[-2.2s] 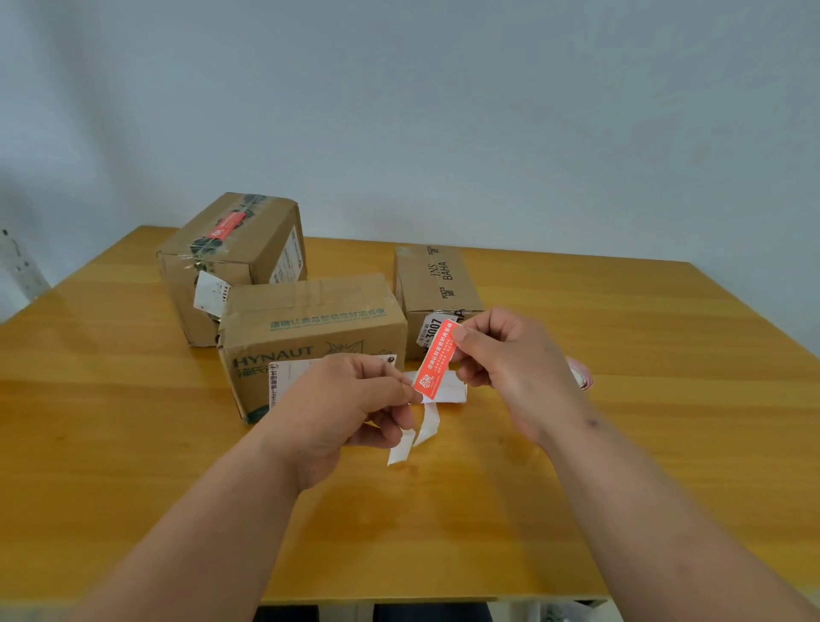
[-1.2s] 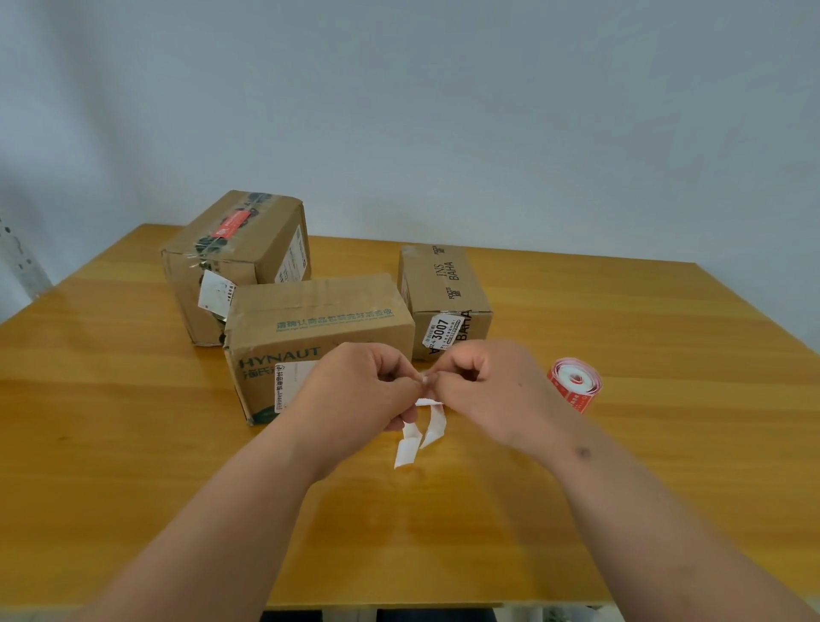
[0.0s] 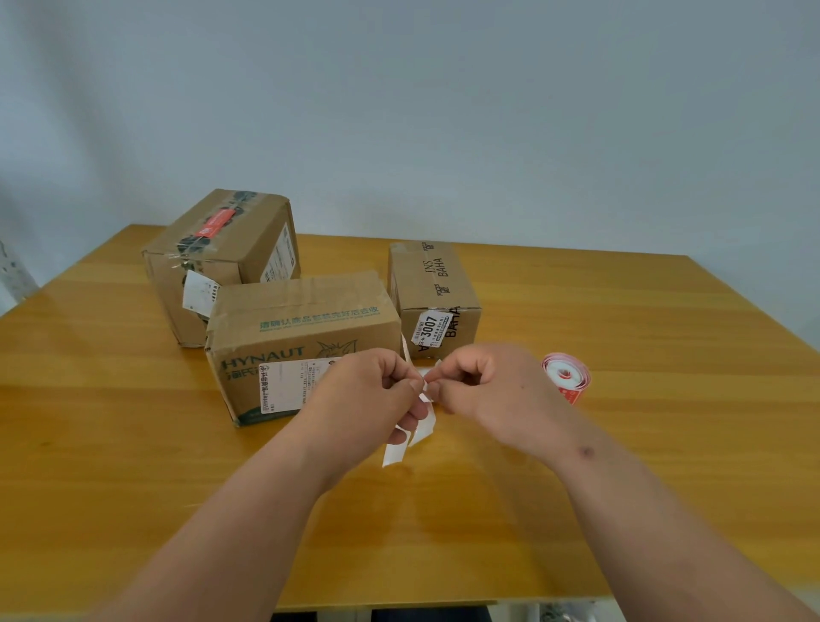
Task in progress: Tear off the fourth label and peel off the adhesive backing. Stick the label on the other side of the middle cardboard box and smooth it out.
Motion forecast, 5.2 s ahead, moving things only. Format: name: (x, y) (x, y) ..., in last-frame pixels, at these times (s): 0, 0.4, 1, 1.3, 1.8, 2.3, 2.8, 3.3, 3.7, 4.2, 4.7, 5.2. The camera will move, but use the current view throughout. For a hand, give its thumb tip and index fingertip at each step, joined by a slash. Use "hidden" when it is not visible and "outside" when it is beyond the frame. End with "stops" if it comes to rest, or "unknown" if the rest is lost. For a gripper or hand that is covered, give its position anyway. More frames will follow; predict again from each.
red label sticker: (409, 355) (407, 353) (467, 351) (500, 328) (444, 356) (421, 370) (368, 363) (316, 350) (273, 296) (260, 269) (267, 276) (272, 285)
white backing paper strip: hidden hidden (416, 394) (393, 422) (404, 427) stops
left hand: (416, 375)/(426, 391) (418, 379)/(426, 394) (383, 407)/(391, 420) (378, 420)/(383, 434) (433, 383)/(429, 364) (403, 366)/(415, 373) (351, 358)/(339, 312) (325, 341)/(324, 348) (278, 297)/(283, 299) (259, 284)/(258, 286) (261, 283)/(267, 271) (259, 289)/(256, 270)
right hand: (429, 383)/(425, 389) (423, 384)/(418, 389) (501, 338)/(492, 353) (529, 327)/(519, 339) (471, 353)/(467, 363) (450, 344)/(437, 336) (409, 344)/(397, 349) (358, 337)/(348, 346) (322, 290)/(310, 282) (307, 261)/(315, 271) (308, 266)/(317, 239) (314, 278)/(310, 255)

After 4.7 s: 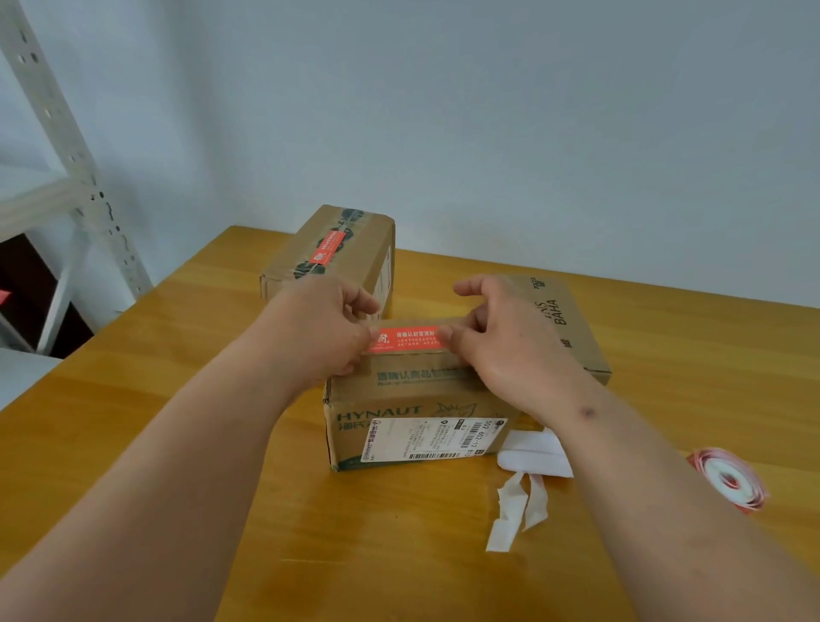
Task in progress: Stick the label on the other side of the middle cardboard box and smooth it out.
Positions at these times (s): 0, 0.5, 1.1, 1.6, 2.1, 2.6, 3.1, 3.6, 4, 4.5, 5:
HYNAUT cardboard box: (414, 392) (414, 392) (414, 392) (414, 392) (414, 392) (414, 392) (414, 392) (414, 392) (414, 392) (409, 383) (435, 348)
red label sticker: (406, 339) (407, 347) (406, 352) (405, 351) (407, 353) (410, 356) (395, 362) (395, 362) (395, 362) (415, 344) (438, 325)
left hand: (379, 327)/(385, 314) (374, 332)/(374, 311) (377, 338)/(374, 313) (395, 317)/(365, 293) (380, 338)/(371, 306) (384, 338)/(374, 308) (362, 340)/(370, 314) (398, 427)/(370, 349) (386, 432)/(342, 368) (333, 370)/(362, 405) (471, 354)/(376, 322)
right hand: (434, 317)/(443, 284) (434, 326)/(432, 300) (430, 331)/(430, 305) (416, 314)/(440, 285) (436, 332)/(442, 300) (442, 323)/(446, 306) (433, 342)/(439, 313) (429, 396)/(432, 339) (438, 376)/(440, 345) (538, 307)/(525, 254) (454, 376)/(468, 312)

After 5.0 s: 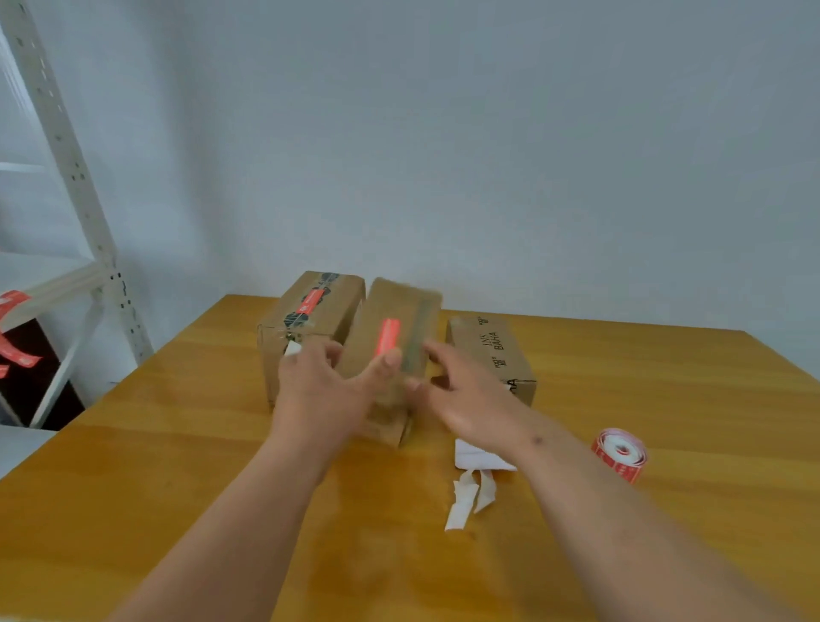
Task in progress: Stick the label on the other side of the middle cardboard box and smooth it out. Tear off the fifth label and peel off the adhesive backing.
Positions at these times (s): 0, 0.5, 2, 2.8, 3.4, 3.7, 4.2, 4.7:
HYNAUT cardboard box: (389, 360) (380, 336) (395, 328) stops
red label sticker: (387, 340) (382, 312) (393, 303) stops
red label sticker: (484, 462) (484, 462) (484, 415) (440, 457) (434, 446) (441, 449) (448, 455) (449, 456)
red label sticker: (477, 448) (477, 448) (488, 405) (461, 457) (453, 446) (462, 450) (469, 456) (469, 457)
left hand: (403, 350)/(346, 346) (401, 378)/(389, 338) (445, 422)/(452, 403) (463, 410)/(457, 428) (456, 401)/(453, 423) (458, 404)/(455, 426) (462, 411)/(458, 429) (467, 409)/(465, 429)
right hand: (401, 375)/(412, 334) (403, 370)/(400, 324) (505, 408)/(501, 423) (449, 413)/(466, 421) (447, 412)/(463, 421) (454, 414)/(477, 426) (462, 419)/(491, 432) (469, 423)/(491, 432)

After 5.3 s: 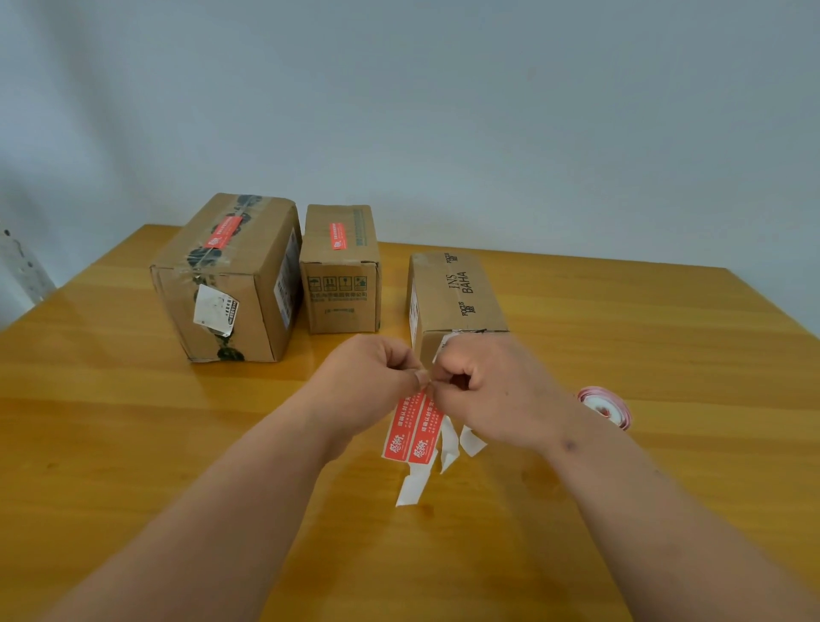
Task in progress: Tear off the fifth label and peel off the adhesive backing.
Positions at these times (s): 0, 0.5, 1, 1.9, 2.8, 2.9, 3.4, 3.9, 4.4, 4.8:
red label sticker: (402, 425) (414, 425) (429, 406) (425, 408) (429, 395) (431, 395) (435, 386) (440, 383) (451, 371) (446, 373)
red label sticker: (427, 428) (438, 427) (455, 403) (452, 410) (458, 400) (459, 400) (463, 392) (469, 396) (479, 382) (476, 382)
left hand: (427, 368)/(422, 392) (439, 368)/(433, 391) (442, 355)/(444, 375) (437, 362)/(436, 379) (444, 365)/(439, 370) (444, 365)/(439, 370) (448, 352)/(448, 354) (453, 370)/(450, 362) (467, 358)/(457, 353) (457, 371)/(453, 362)
right hand: (429, 382)/(450, 399) (441, 381)/(459, 397) (436, 384)/(446, 381) (431, 384)/(466, 401) (442, 388)/(468, 393) (444, 385)/(463, 389) (441, 392)/(451, 385) (449, 388)/(460, 389) (455, 385)/(450, 378) (453, 389)/(455, 383)

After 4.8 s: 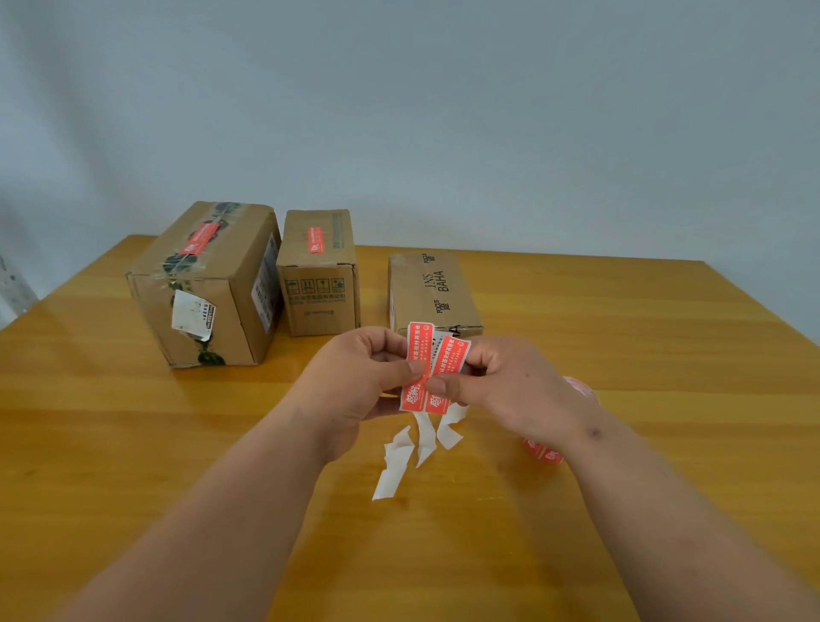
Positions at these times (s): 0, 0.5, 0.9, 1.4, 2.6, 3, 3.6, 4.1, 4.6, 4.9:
red label sticker: (416, 367) (420, 360) (420, 364) (422, 364) (425, 356) (421, 349) (417, 339) (435, 348) (436, 364) (443, 368)
red label sticker: (446, 375) (445, 360) (445, 364) (452, 369) (454, 358) (455, 353) (470, 350) (472, 410) stops
left hand: (427, 365)/(424, 357) (428, 366)/(422, 348) (438, 371)/(429, 351) (435, 373)/(429, 351) (440, 373)/(430, 345) (433, 366)/(422, 339) (430, 355)/(417, 331) (440, 366)/(433, 345) (431, 376)/(437, 368) (419, 393)/(427, 378)
right hand: (422, 382)/(426, 377) (423, 387)/(441, 389) (425, 382)/(435, 379) (432, 379)/(426, 370) (433, 379)/(442, 377) (436, 372)/(436, 368) (453, 377)/(463, 330) (498, 346)/(492, 337) (460, 320)/(463, 341) (469, 325)/(470, 347)

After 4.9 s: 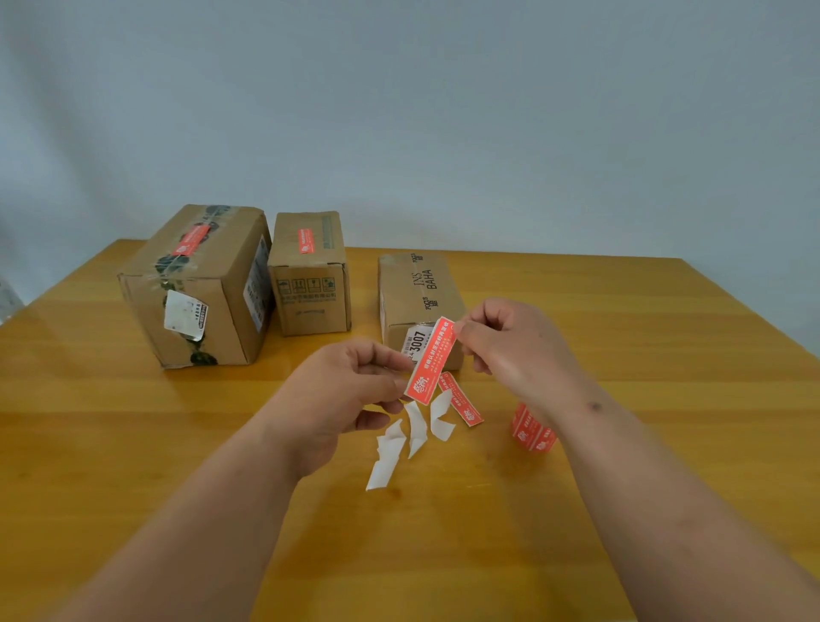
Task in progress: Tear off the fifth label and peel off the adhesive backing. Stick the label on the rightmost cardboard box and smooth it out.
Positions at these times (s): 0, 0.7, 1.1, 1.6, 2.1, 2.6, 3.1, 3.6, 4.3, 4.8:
red label sticker: (432, 360) (422, 359) (417, 348) (392, 342) (412, 358) (484, 341) (422, 373) (412, 365) (401, 368) (407, 341)
white backing paper strip: hidden hidden hidden hidden (405, 372) (378, 437) (391, 537) stops
left hand: (409, 384)/(416, 370) (402, 392)/(396, 362) (401, 377)/(383, 347) (410, 365)/(388, 338) (386, 374)/(385, 351) (357, 414)/(379, 425) (414, 388)/(405, 355) (391, 365)/(402, 369) (382, 361)/(390, 362) (375, 342)/(381, 342)
right hand: (456, 318)/(458, 339) (441, 315)/(447, 338) (433, 327)/(437, 323) (399, 362)/(418, 383) (443, 358)/(444, 374) (502, 332)/(520, 349) (446, 365)/(454, 384) (387, 371)/(397, 349) (414, 359)/(412, 338) (430, 322)/(425, 332)

